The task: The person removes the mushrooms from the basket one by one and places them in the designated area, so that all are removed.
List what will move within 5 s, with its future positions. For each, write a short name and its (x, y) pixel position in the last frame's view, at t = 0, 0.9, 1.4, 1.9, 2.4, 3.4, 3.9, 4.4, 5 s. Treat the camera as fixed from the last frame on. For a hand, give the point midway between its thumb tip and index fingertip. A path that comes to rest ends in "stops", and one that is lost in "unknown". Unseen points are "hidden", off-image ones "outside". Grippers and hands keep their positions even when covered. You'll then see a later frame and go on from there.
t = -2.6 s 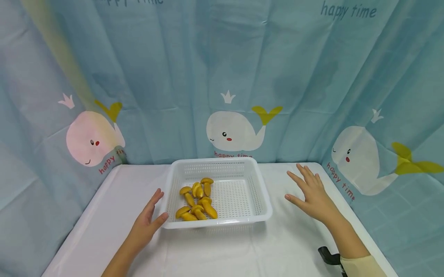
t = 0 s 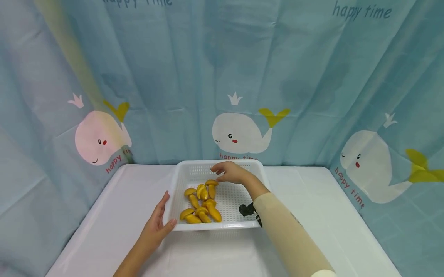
yellow mushroom: (212, 187) (211, 188) (211, 188) (213, 180) (229, 174) (281, 180) (284, 188) (283, 195) (281, 196)
right hand: (208, 176) (205, 184) (205, 185) (208, 174) (223, 167) (277, 173) (280, 182) (279, 188) (277, 190)

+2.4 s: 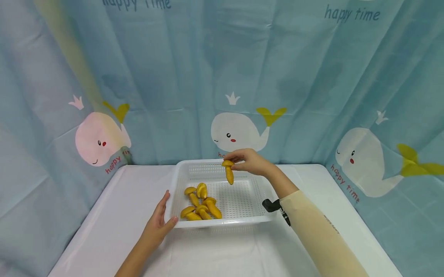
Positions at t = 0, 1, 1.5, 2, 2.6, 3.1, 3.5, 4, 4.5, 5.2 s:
yellow mushroom: (228, 171) (278, 177) (282, 184) (281, 191) stops
right hand: (223, 165) (275, 171) (278, 180) (277, 185) (275, 187) (276, 181) (277, 170) (268, 160) (250, 153) (221, 154)

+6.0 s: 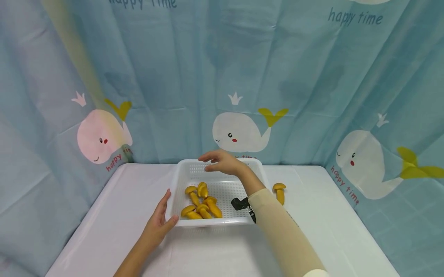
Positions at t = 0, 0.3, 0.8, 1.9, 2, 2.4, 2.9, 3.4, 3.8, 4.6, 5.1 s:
yellow mushroom: (203, 190) (203, 190) (203, 190) (201, 193) (202, 193) (201, 185) (200, 182) (204, 183) (214, 182) (249, 190) (271, 191)
right hand: (196, 166) (194, 170) (197, 178) (198, 189) (198, 189) (194, 179) (193, 173) (199, 172) (209, 170) (248, 180) (271, 182)

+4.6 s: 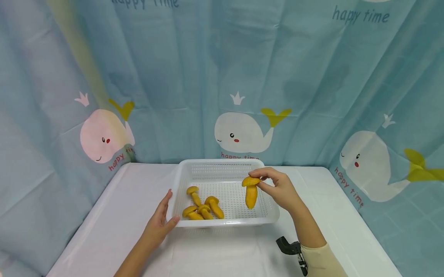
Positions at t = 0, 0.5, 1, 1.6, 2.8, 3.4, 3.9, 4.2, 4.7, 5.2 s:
yellow mushroom: (251, 191) (273, 192) (289, 191) (303, 188) (301, 192) (299, 195) stops
right hand: (250, 181) (273, 183) (289, 181) (304, 180) (299, 184) (297, 187) (299, 188) (304, 188) (302, 170) (275, 152)

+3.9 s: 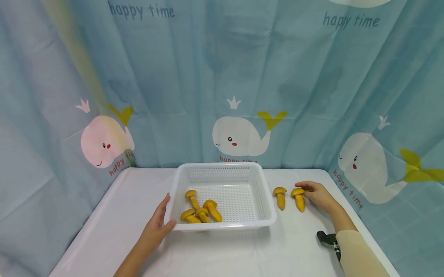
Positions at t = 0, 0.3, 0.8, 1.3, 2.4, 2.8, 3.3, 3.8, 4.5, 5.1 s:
right hand: (297, 190) (301, 190) (299, 172) (270, 155) (201, 158) (190, 167) (187, 178) (186, 184) (184, 196) (184, 197)

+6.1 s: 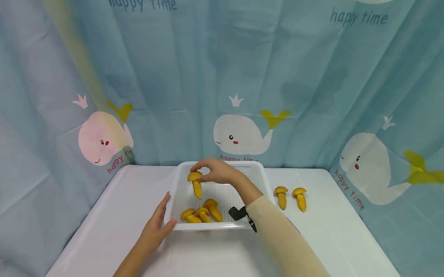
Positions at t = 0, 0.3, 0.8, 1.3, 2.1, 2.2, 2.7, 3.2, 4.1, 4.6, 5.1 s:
yellow mushroom: (196, 184) (207, 181) (220, 184) (235, 188) (265, 191) (271, 191) (296, 194) (309, 194) (320, 192) (319, 196) (316, 197)
right hand: (188, 178) (200, 174) (214, 177) (231, 180) (262, 183) (269, 183) (294, 185) (306, 186) (317, 185) (315, 188) (312, 191)

